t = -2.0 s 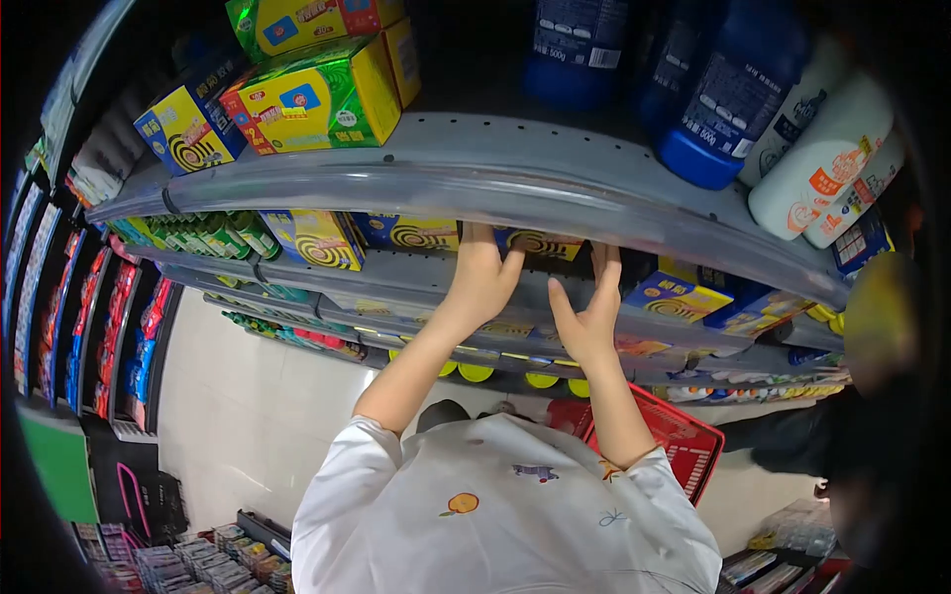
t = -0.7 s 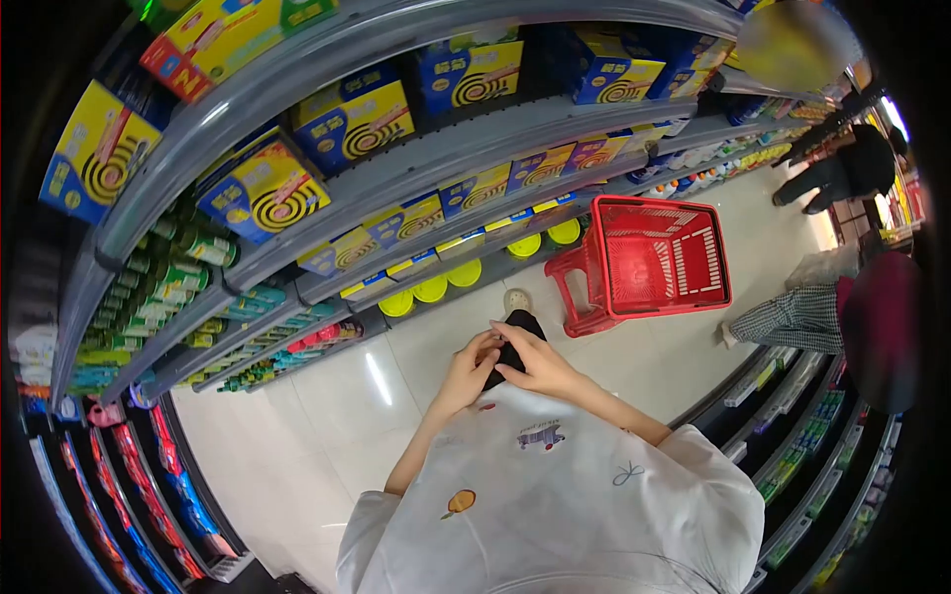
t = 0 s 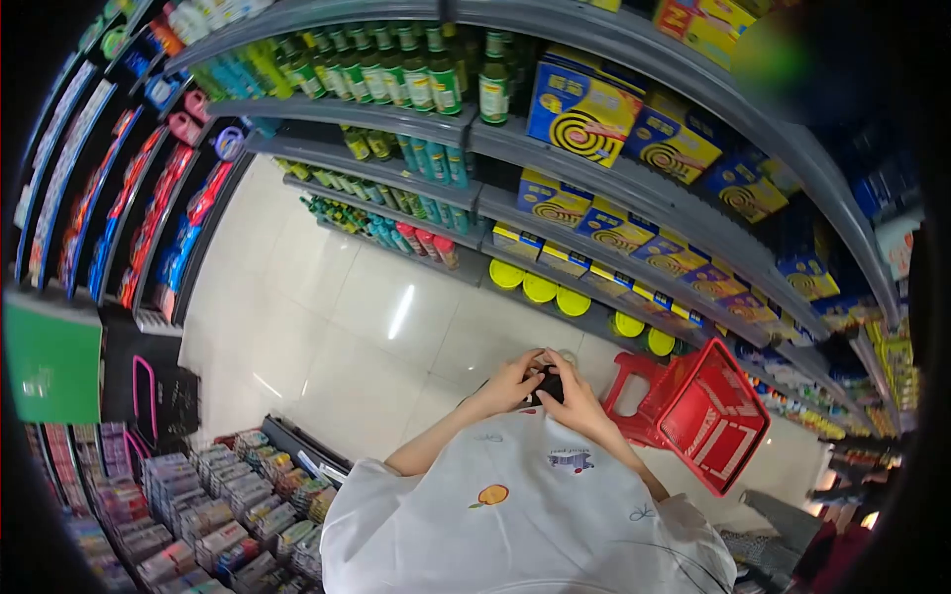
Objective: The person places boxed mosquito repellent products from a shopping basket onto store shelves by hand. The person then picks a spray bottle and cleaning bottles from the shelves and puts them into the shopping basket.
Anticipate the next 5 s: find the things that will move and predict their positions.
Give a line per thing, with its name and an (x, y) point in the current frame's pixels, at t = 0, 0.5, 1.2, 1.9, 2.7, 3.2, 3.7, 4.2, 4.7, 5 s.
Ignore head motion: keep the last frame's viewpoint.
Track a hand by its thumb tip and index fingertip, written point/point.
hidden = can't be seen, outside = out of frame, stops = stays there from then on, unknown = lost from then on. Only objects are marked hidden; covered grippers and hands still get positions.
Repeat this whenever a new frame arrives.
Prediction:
left hand: (539, 377)/(544, 353) (539, 365)/(539, 344) (623, 398)/(628, 382) (671, 498)/(679, 477) (591, 426)/(592, 404) (515, 401)/(510, 378) (552, 398)/(546, 369) (623, 430)/(621, 404) (649, 478)/(646, 451) (637, 471)/(637, 444)
right hand: (542, 396)/(552, 351) (545, 385)/(545, 341) (630, 416)/(645, 384) (673, 492)/(683, 468) (590, 429)/(587, 402) (505, 408)/(490, 384) (544, 404)/(535, 377) (617, 435)/(614, 410) (643, 474)/(641, 454) (634, 466)/(633, 445)

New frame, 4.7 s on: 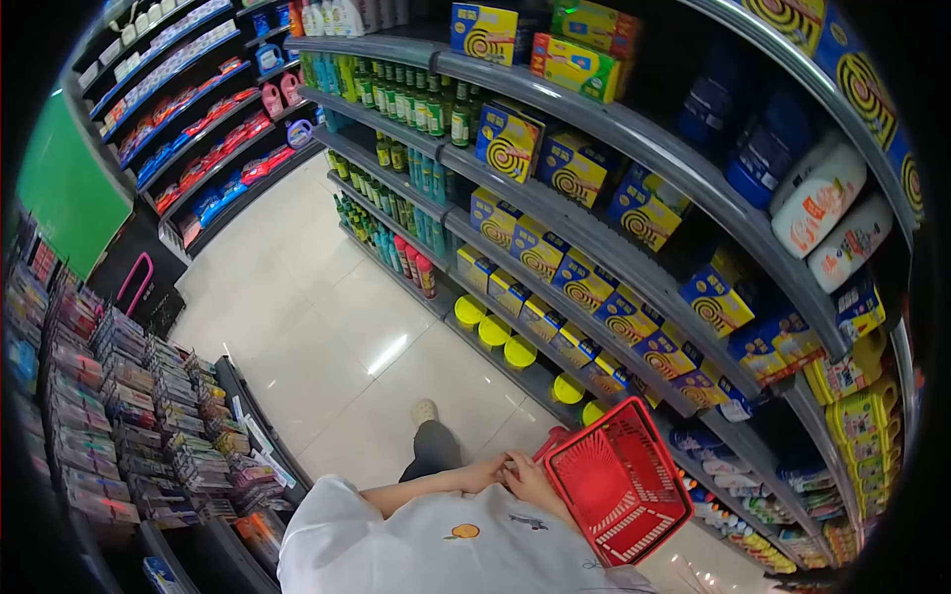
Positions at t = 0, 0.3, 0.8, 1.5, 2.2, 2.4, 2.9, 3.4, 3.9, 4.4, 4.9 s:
blue spray bottle: (471, 13) (471, 13) (471, 13) (471, 13) (471, 13) (471, 13) (471, 13) (473, 10) (499, 21) (475, 16) (389, 34)
left hand: (510, 482)/(517, 457) (499, 471)/(509, 446) (421, 366)/(427, 342) (401, 331)/(406, 313) (387, 195)/(387, 183) (368, 180)/(373, 168) (339, 95)/(346, 91) (413, 5)/outside (473, 9)/(481, 3) outside (369, 10)/(377, 22)
right hand: (502, 471)/(507, 451) (496, 459)/(501, 440) (415, 357)/(420, 335) (392, 309)/(396, 293) (384, 170)/(378, 176) (374, 148)/(364, 156) (367, 26)/(361, 45) (459, 13)/(485, 14) outside/(502, 14) outside/(484, 12) (362, 21)/(392, 25)

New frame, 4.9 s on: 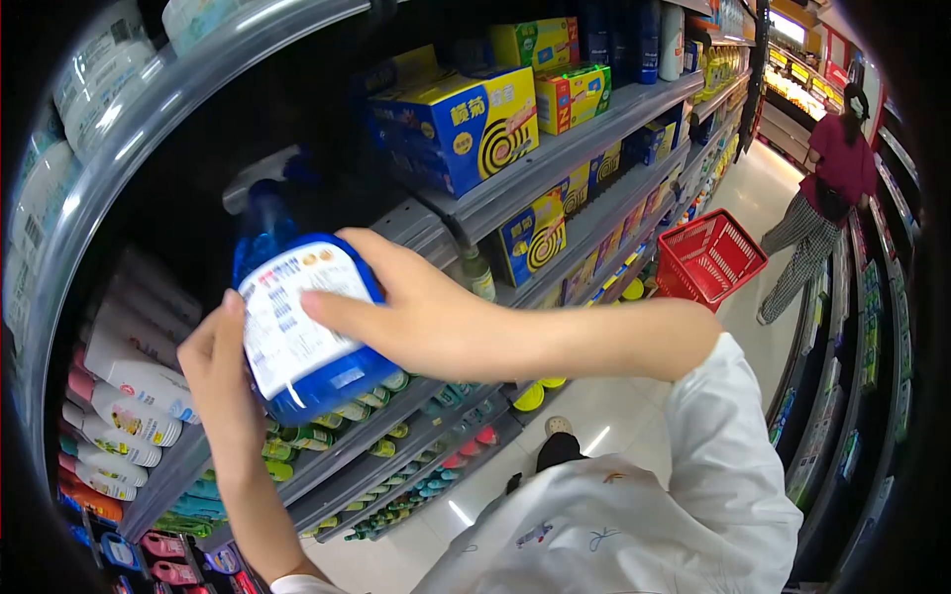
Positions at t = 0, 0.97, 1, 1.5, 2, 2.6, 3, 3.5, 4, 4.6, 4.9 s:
blue spray bottle: (297, 304) (743, 385) (751, 381) (804, 298) (817, 230) (809, 197) (782, 174) (706, 145) (681, 146) stops
left hand: (230, 295)/(263, 307) (722, 411)/(709, 383) (732, 405)/(722, 375) (799, 318)/(788, 290) (816, 244)/(802, 229) (812, 206)/(800, 198) (785, 180)/(773, 177) (714, 144)/(700, 138) (688, 148)/(677, 139) (700, 153)/(693, 144) (727, 178)/(721, 175)
right hand: (311, 306)/(330, 261) (786, 404)/(780, 351) (792, 399)/(787, 348) (819, 311)/(819, 281) (828, 235)/(823, 220) (818, 195)/(807, 188) (792, 170)/(779, 167) (714, 148)/(701, 146) (686, 154)/(675, 143) (688, 155)/(674, 147) (714, 161)/(707, 159)

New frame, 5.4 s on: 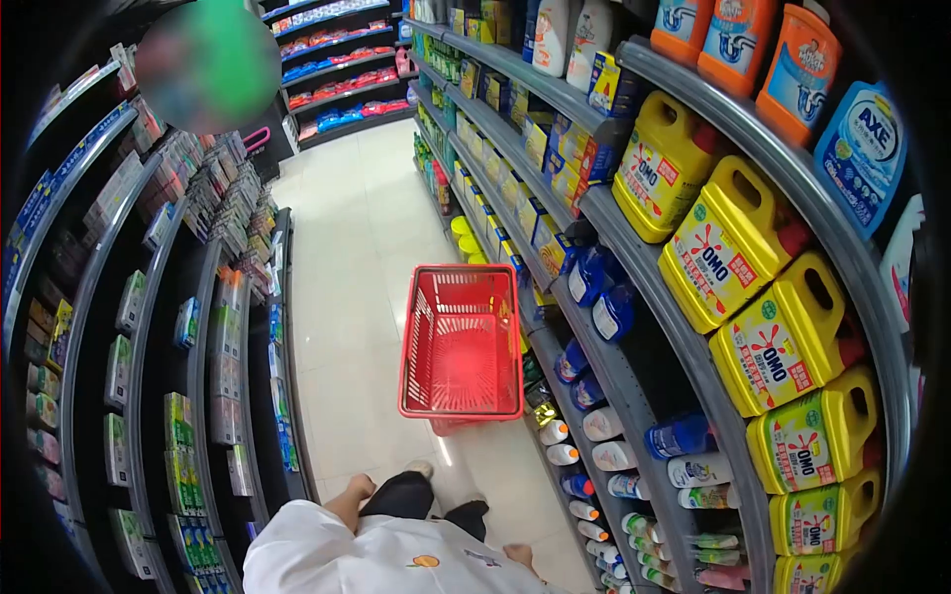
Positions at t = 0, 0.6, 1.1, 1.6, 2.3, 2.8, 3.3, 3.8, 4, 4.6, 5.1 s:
red shopping basket: (462, 342) (462, 342) (462, 342) (462, 342) (462, 342) (462, 342) (462, 342) (462, 342) (467, 341) (464, 342) (460, 307)
left hand: (375, 489)/(369, 484) (345, 456)/(350, 449) (310, 413)/(314, 417) (287, 323)/(290, 329) (383, 230)/(385, 235) (447, 130)/(460, 141) (452, 160)/(460, 173) (433, 271)/(443, 266) (432, 283)/(432, 280) (410, 294)/(408, 290) (493, 69)/(507, 60)
right hand: (501, 548)/(508, 549) (450, 476)/(457, 484) (347, 383)/(359, 392) (356, 268)/(361, 268) (412, 211)/(415, 213) (468, 94)/(477, 112) (509, 122)/(503, 134) (416, 327)/(404, 339) (410, 356)/(403, 363) (421, 348)/(410, 361) (506, 40)/(522, 60)

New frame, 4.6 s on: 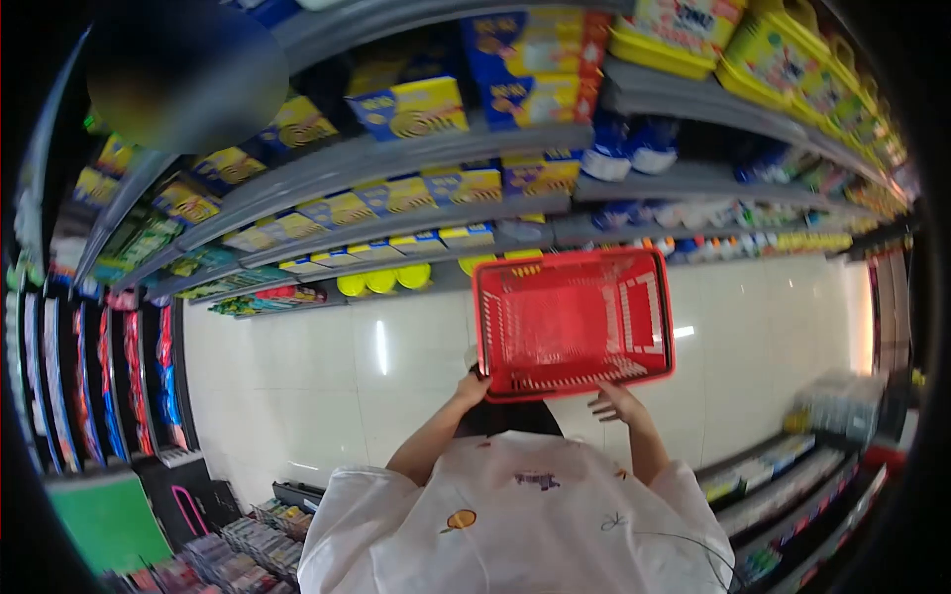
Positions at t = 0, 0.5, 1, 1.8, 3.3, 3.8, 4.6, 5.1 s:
white cleaner bottle with orange cap: outside outside outside outside (375, 38) (586, 259) (552, 306) (548, 298)
left hand: (493, 378)/(477, 379) (284, 71)/(284, 27) outside outside (305, 146)/(254, 76) (525, 292)/(537, 235) (548, 315)/(549, 292) (549, 304)/(545, 276)
right hand: (599, 379)/(596, 393) outside outside outside (340, 147)/(387, 93) (612, 324)/(571, 274) (558, 298)/(554, 290) (604, 236)/(584, 234)

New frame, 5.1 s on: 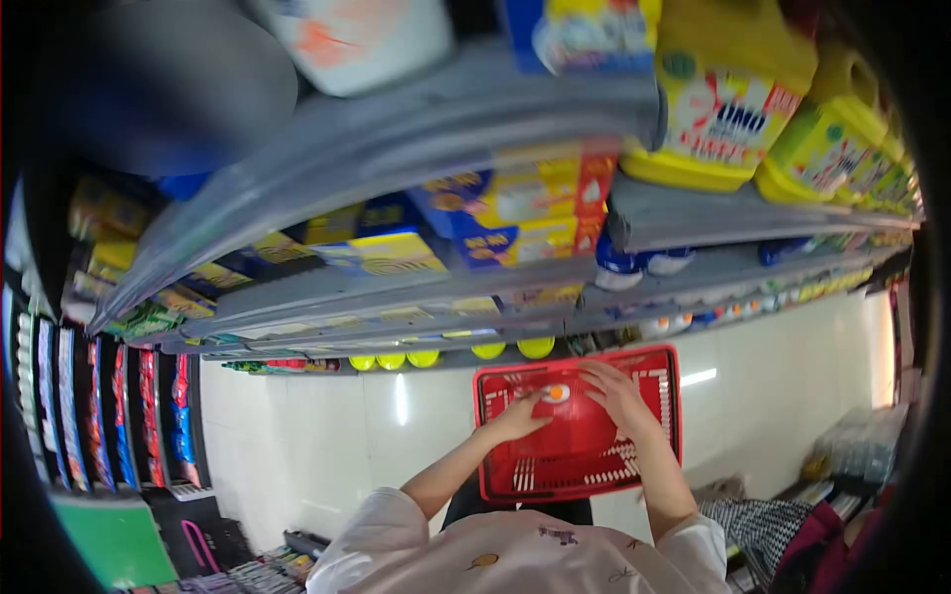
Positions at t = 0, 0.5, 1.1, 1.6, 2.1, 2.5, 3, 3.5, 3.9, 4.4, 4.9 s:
white cleaner bottle with orange cap: (357, 33) (357, 33) outside outside (486, 354) (551, 480) (553, 431) (559, 419) stops
white cleaner bottle with blue label: (103, 81) (103, 81) (103, 81) (103, 81) (103, 81) (103, 81) (103, 81) (103, 81) (103, 81) (113, 93) (176, 28)
left hand: (549, 421)/(547, 390) (161, 168)/(147, 90) (279, 43)/(228, 1) (118, 129)/(85, 74) (404, 503)/(320, 467) (531, 473)/(546, 451) (548, 440)/(543, 406) (553, 438)/(546, 415) (504, 432)/(518, 400) (166, 139)/(126, 89) (213, 112)/(185, 83)
right hand: (605, 374)/(585, 363) (168, 105)/outside (310, 19)/outside (166, 85)/(249, 34) outside/(445, 439) (562, 479)/(557, 458) (557, 421)/(557, 412) (574, 416)/(572, 417) (598, 428)/(562, 361) unknown

